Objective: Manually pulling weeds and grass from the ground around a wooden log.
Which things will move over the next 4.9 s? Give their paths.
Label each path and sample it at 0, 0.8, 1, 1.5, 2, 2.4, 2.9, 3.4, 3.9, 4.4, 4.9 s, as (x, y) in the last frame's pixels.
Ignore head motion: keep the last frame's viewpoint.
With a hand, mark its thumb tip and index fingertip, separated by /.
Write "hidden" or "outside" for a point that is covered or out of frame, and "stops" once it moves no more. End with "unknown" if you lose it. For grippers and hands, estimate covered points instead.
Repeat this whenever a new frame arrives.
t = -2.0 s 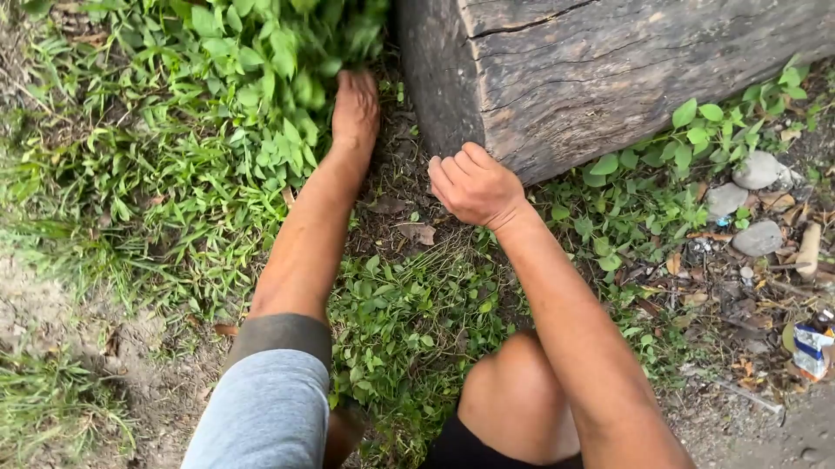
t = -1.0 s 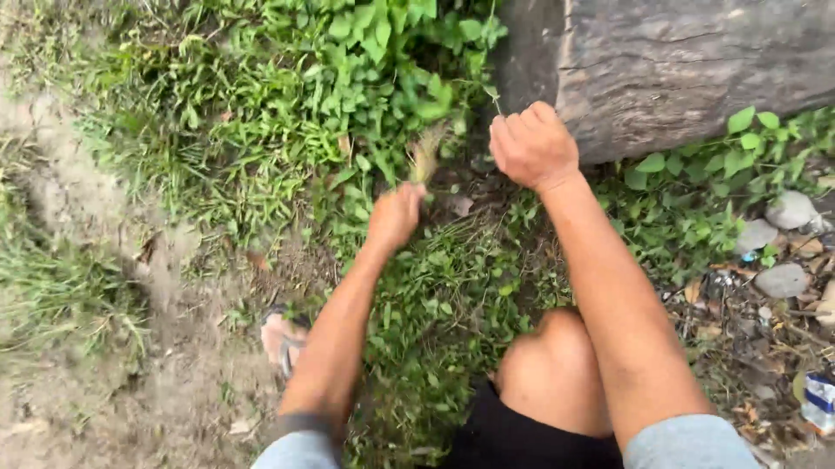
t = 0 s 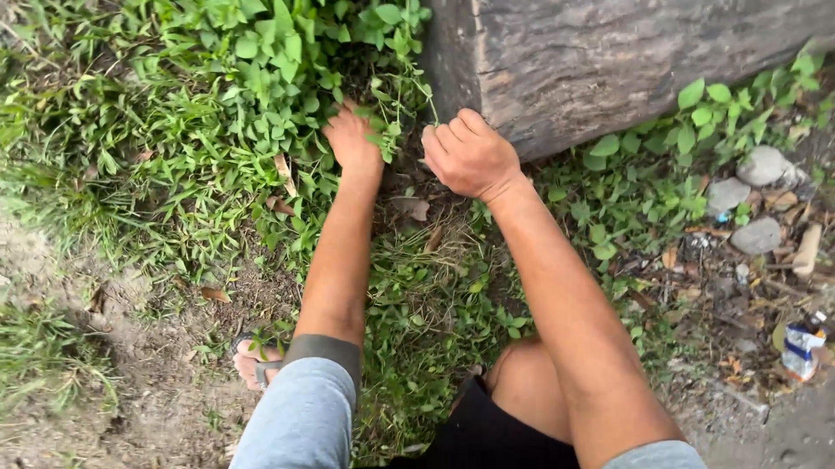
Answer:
leafy weed clump with roots: (311, 98) (321, 181) (353, 285) (390, 297) hidden hidden hidden hidden hidden hidden hidden
leafy weed bunch: hidden hidden hidden (320, 249) (336, 230) (371, 292) (372, 278) hidden hidden hidden hidden
broad-leaved weed sprig: hidden hidden hidden hidden hidden hidden (294, 70) (273, 49) (364, 161) (393, 207) (357, 189)
left hand: (358, 115)/(348, 116) (374, 184)/(372, 185) (363, 307)/(382, 295) (407, 222)/(384, 193) (394, 188)/(392, 182) (430, 334)/(416, 344) (341, 108)/(357, 90) (327, 74)/(320, 78) (408, 200)/(408, 203) (385, 172)/(341, 120) (304, 144)/(293, 132)
right hand: (419, 144)/(431, 133) (420, 153)/(437, 159) (426, 141)/(446, 154) (420, 140)/(440, 148) (426, 149)/(436, 136) (421, 141)/(433, 132) (421, 142)/(441, 153) (419, 138)/(431, 127) (429, 147)/(438, 134) stops

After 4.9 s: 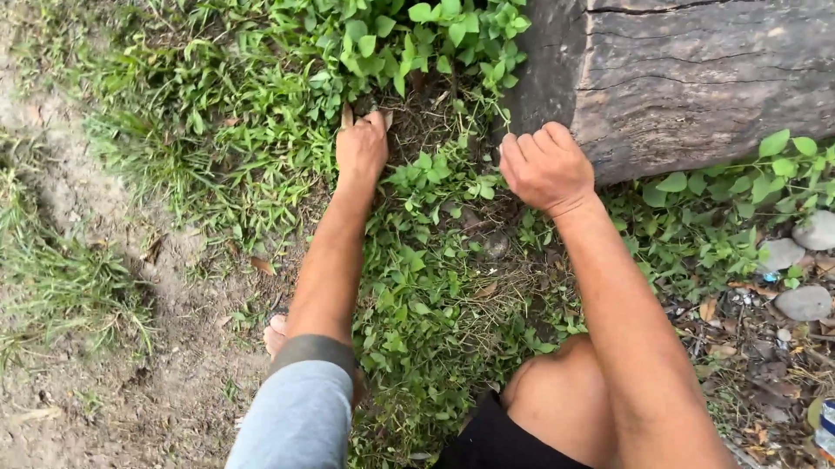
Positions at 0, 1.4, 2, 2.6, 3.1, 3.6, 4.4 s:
handful of leafy weeds: (342, 111) (403, 283) (411, 280) hidden hidden hidden hidden
small grass tuft: hidden hidden (332, 156) (337, 155) (366, 211) hidden hidden
left hand: (374, 134)/(365, 122) (440, 287)/(431, 291) (343, 186)/(343, 175) (347, 179)/(343, 184) (384, 227)/(382, 212) (337, 186)/(332, 182) (351, 327)/(352, 336)
right hand: (503, 151)/(512, 141) (502, 150)/(516, 153) (502, 152)/(518, 158) (503, 154)/(513, 149) (500, 154)/(517, 159) (501, 157)/(518, 162) (504, 154)/(524, 167)

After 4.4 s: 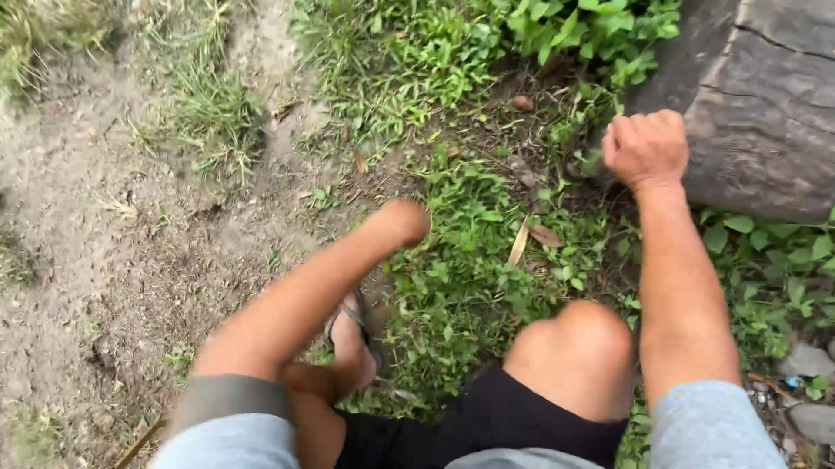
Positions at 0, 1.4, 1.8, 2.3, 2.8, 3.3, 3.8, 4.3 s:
left hand: (412, 228)/(406, 239) (337, 138)/(344, 82) (355, 129)/(342, 76) (371, 135)/(352, 75) (366, 120)/(354, 70) (371, 134)/(355, 73) stops
right hand: (610, 122)/(621, 142) (426, 148)/(437, 163) (436, 156)/(438, 163) (421, 146)/(422, 156) (442, 112)/(448, 114) (475, 131)/(473, 132) (440, 116)/(441, 116) (455, 123)/(456, 131)

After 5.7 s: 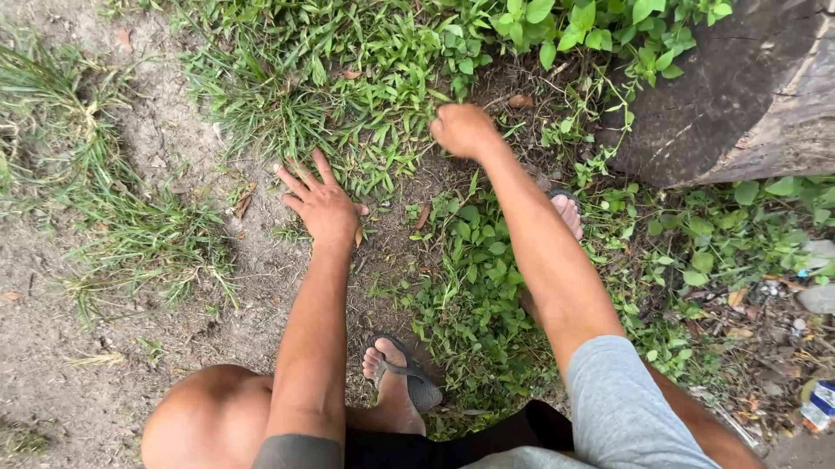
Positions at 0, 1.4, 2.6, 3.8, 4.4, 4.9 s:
grass tuft with soil: hidden (426, 139) (454, 198) hidden hidden hidden
narrow-leaved grass tuft: hidden hidden hidden (414, 122) (496, 154) hidden
right hand: (436, 128)/(442, 138) (415, 166)/(434, 158) (426, 163)/(448, 171) (396, 133)/(410, 157) (514, 112)/(511, 127) (431, 162)/(443, 154)

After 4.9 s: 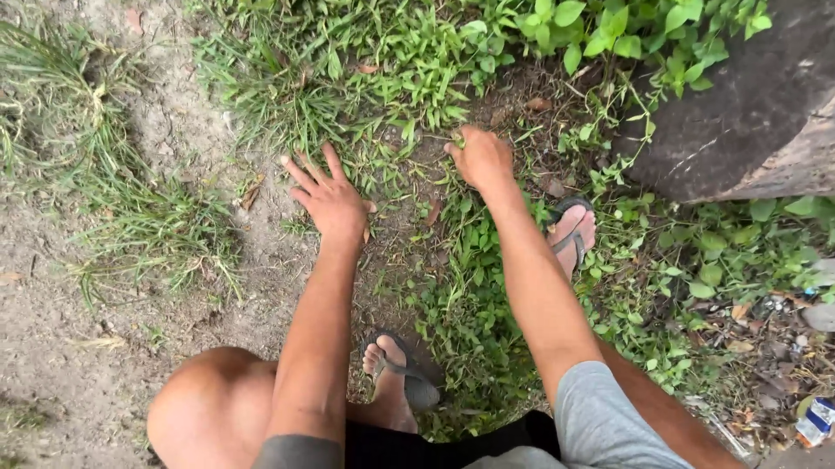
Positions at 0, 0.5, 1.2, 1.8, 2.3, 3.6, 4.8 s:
small grass tuft: (450, 134) (463, 195) hidden hidden hidden hidden hidden
handful of grass: hidden (400, 142) (405, 137) (411, 246) (462, 271) hidden hidden
left hand: (374, 210)/(324, 144) (371, 209)/(324, 145) (371, 213)/(325, 144) (340, 189)/(332, 146) (343, 198)/(327, 150) (331, 192)/(328, 146) (367, 204)/(327, 144)
right hand: (444, 156)/(456, 149) (449, 154)/(458, 157) (409, 165)/(405, 166) (424, 269)/(413, 252) (452, 213)/(457, 235) (463, 216)/(469, 216) (468, 197)/(476, 204)

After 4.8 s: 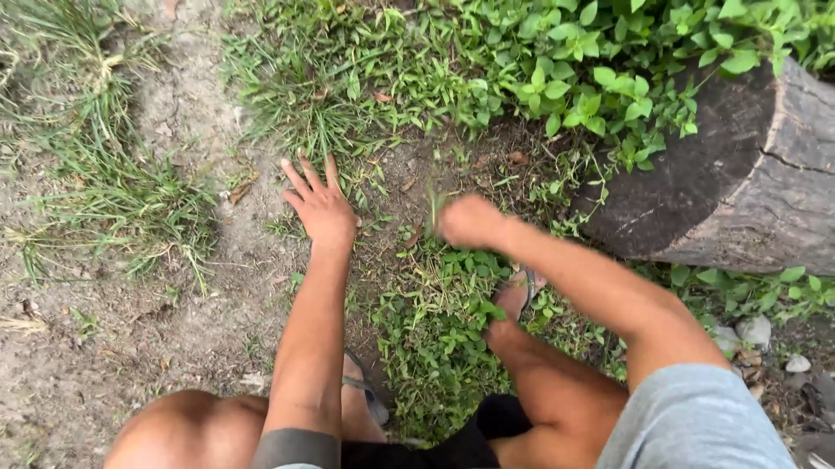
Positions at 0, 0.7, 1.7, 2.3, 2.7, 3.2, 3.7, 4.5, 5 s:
large grass clump: hidden hidden hidden (449, 91) (448, 73) (450, 129) (425, 219) hidden hidden
green grass bunch: hidden hidden hidden hidden hidden hidden hidden (470, 102) (442, 265)
left hand: (351, 220)/(325, 159) (349, 220)/(326, 160) (329, 214)/(327, 158) (345, 216)/(326, 157) (333, 209)/(326, 150) (325, 210)/(325, 158) (350, 225)/(326, 159) (346, 219)/(327, 160) (342, 211)/(329, 163)
right hand: (449, 228)/(454, 236) (460, 134)/(459, 132) (450, 157)/(452, 149) (455, 124)/(428, 104) (460, 91)/(455, 83) (465, 179)/(461, 177) (455, 249)/(450, 245) (481, 119)/(483, 106) (452, 283)/(448, 245)

